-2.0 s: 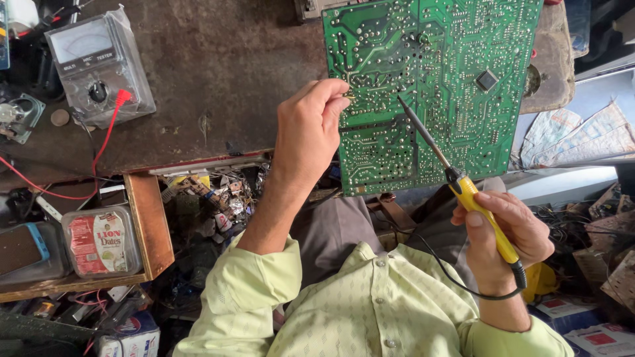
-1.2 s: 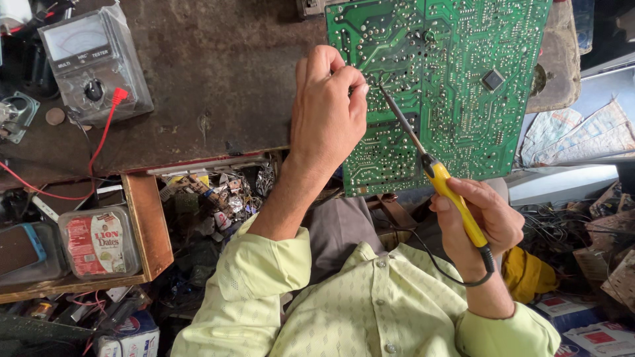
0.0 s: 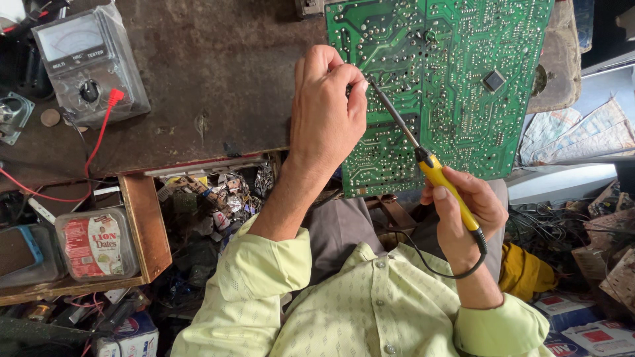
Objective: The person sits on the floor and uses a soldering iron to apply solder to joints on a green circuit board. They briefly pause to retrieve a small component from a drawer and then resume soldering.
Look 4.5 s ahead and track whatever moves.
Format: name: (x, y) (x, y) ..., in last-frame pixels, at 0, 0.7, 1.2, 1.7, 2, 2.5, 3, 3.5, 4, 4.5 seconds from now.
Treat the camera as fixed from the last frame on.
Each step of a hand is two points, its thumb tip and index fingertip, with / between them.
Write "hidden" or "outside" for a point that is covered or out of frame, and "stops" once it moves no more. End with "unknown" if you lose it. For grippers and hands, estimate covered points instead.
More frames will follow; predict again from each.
yellow soldering iron: (430, 168) (454, 152) (512, 158) (569, 163) (620, 150) (612, 12) outside (576, 4) (634, 123) outside
small coil of solder wire: (363, 82) (369, 65) (386, 56) (423, 46) (447, 39) (492, 26) (447, 14) outside (431, 10) (462, 22)
left hand: (356, 85)/(354, 84) (363, 68)/(361, 68) (382, 57)/(380, 53) (431, 58)/(449, 55) (461, 63)/(470, 52) (470, 28)/(479, 24) (431, 21)/(434, 13) (420, 4)/outside (420, 22)/outside (445, 41)/(460, 14)
right hand: (441, 186)/(447, 170) (466, 172)/(470, 160) (529, 182)/(531, 170) (591, 187)/(588, 177) outside/(631, 170) (495, 49)/(552, 58) (450, 32)/(475, 35) (478, 41)/(513, 54) outside outside

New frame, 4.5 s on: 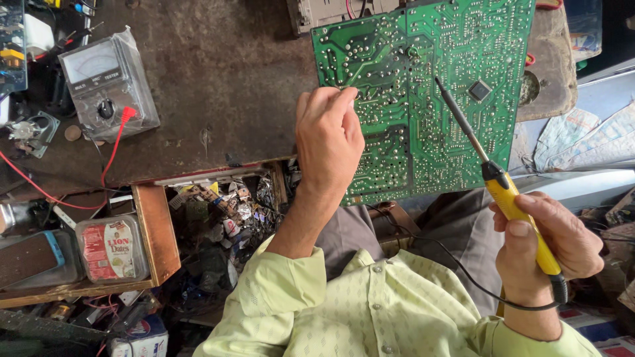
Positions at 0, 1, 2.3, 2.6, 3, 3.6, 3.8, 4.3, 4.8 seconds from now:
yellow soldering iron: (498, 185) (451, 178) (421, 160) (416, 159) (412, 155) (412, 156) (430, 156) (575, 148) (494, 244)
small coil of solder wire: (357, 93) (347, 87) (342, 74) (342, 74) (340, 72) (340, 74) (339, 74) (341, 85) (225, 253)
left hand: (347, 107)/(353, 88) (340, 101)/(344, 82) (341, 77)/(331, 54) (341, 78)/(330, 57) (340, 76)/(329, 55) (340, 75)/(329, 53) (340, 77)/(328, 53) (342, 83)/(330, 55) (238, 228)/(227, 236)
right hand: (523, 222)/(527, 198) (459, 196)/(476, 181) (432, 179)/(440, 164) (424, 178)/(431, 162) (420, 181)/(427, 159) (420, 180)/(428, 160) (437, 182)/(450, 169) (582, 219)/(611, 193) (487, 266)/(489, 251)

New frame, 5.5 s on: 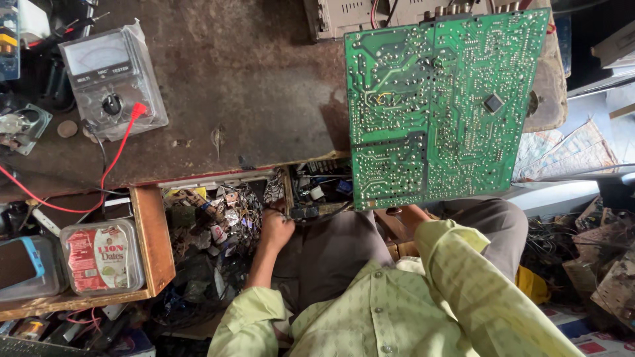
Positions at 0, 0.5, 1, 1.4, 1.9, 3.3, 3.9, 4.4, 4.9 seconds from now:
black power cord with plug: hidden hidden hidden hidden hidden outside outside outside (515, 268)
left hand: (291, 213)/(293, 199) (294, 219)/(295, 222) (300, 221)/(302, 216) (294, 233)/(294, 232) (335, 270)/(333, 260) outside outside outside (315, 330)/(312, 333)
right hand: (386, 173)/(383, 174) (382, 160)/(380, 160) (392, 180)/(391, 176) (456, 247)/(453, 229) (451, 309)/(440, 283) outside outside outside/(532, 347) (581, 241)/(577, 223)

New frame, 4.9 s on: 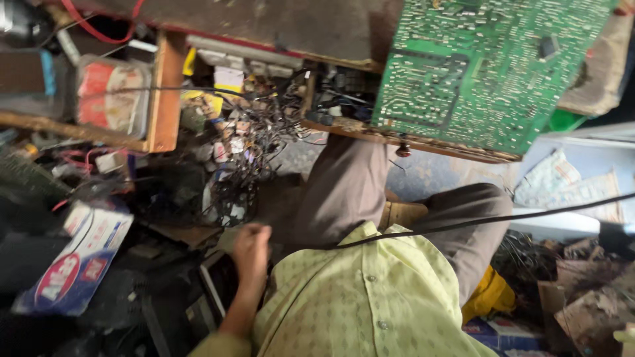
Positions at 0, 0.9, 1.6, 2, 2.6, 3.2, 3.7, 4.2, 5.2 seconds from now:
Lion Dates plastic box: (111, 96) (119, 79) (118, 69) (53, 53) (10, 75) (10, 75) (10, 75) (49, 72) (112, 67)
black power cord with plug: (466, 224) (344, 192) (362, 184) (367, 184) (367, 186) (367, 186) (366, 186) (365, 186) (359, 184)
small blue and orange packets: hidden hidden hidden (106, 77) (106, 69) (97, 73) (101, 76) (90, 77) hidden
left hand: (261, 227)/(257, 230) (122, 96)/(91, 81) (126, 91)/(85, 48) (76, 71)/(63, 64) (102, 87)/(100, 83) (98, 82)/(87, 81) (127, 106)/(114, 91) unknown
right hand: (537, 207)/(540, 193) (344, 207)/(332, 180) (373, 201)/(365, 175) (377, 200)/(369, 173) (377, 202)/(369, 174) (379, 202)/(370, 174) (376, 203)/(368, 173) (376, 205)/(367, 175) (367, 200)/(359, 172)

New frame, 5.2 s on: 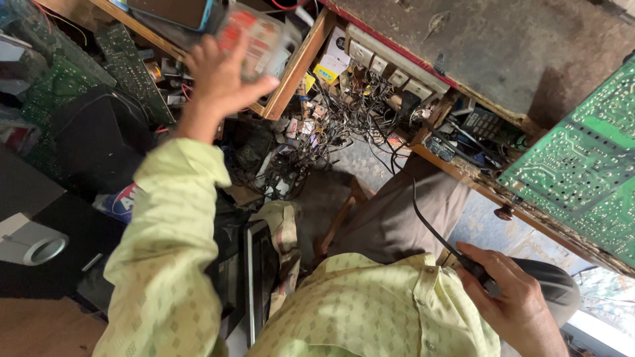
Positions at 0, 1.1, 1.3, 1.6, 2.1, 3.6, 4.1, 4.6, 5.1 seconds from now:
Lion Dates plastic box: (257, 43) (233, 64) stops
black power cord with plug: (458, 256) (421, 300) (434, 296) (429, 267) (390, 201) hidden (346, 84) stops
folded yellowish banknote: hidden hidden hidden outside outside (576, 333) outside (634, 324) outside
left hand: (265, 80)/(238, 29) (419, 309)/(411, 292) (444, 311)/(416, 293) (431, 276)/(425, 273) (392, 213)/(389, 221) (413, 168)/(408, 156) (495, 255)/(491, 206) (483, 247)/(477, 197) (334, 98)/(332, 103)

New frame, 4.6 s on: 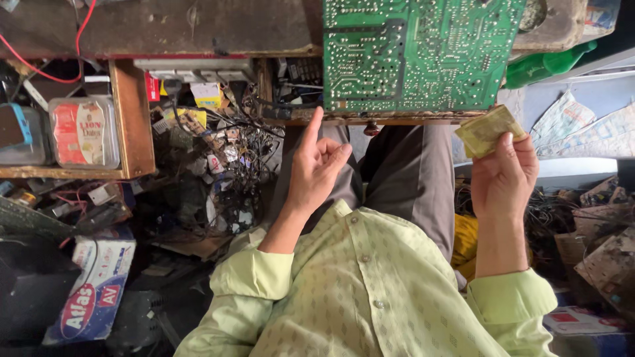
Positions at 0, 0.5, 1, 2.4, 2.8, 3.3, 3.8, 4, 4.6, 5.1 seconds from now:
black power cord with plug: (172, 87) (172, 87) (170, 93) (193, 119) (276, 117) (299, 82) (305, 73) stops
folded yellowish banknote: (489, 131) (552, 156) (552, 164) (533, 162) (487, 134) (479, 122) (460, 125) (457, 124) stops
left hand: (343, 149)/(317, 111) (171, 107)/(177, 113) (171, 103)/(180, 111) (205, 132)/(207, 145) (293, 112)/(305, 138) (316, 94)/(315, 89) (319, 94)/(318, 86) stops
right hand: (511, 136)/(509, 124) (574, 170)/(563, 156) (568, 177)/(563, 168) (550, 170)/(552, 151) (508, 140)/(504, 125) (497, 128)/(495, 123) (473, 130)/(473, 127) (471, 130)/(471, 127) stops

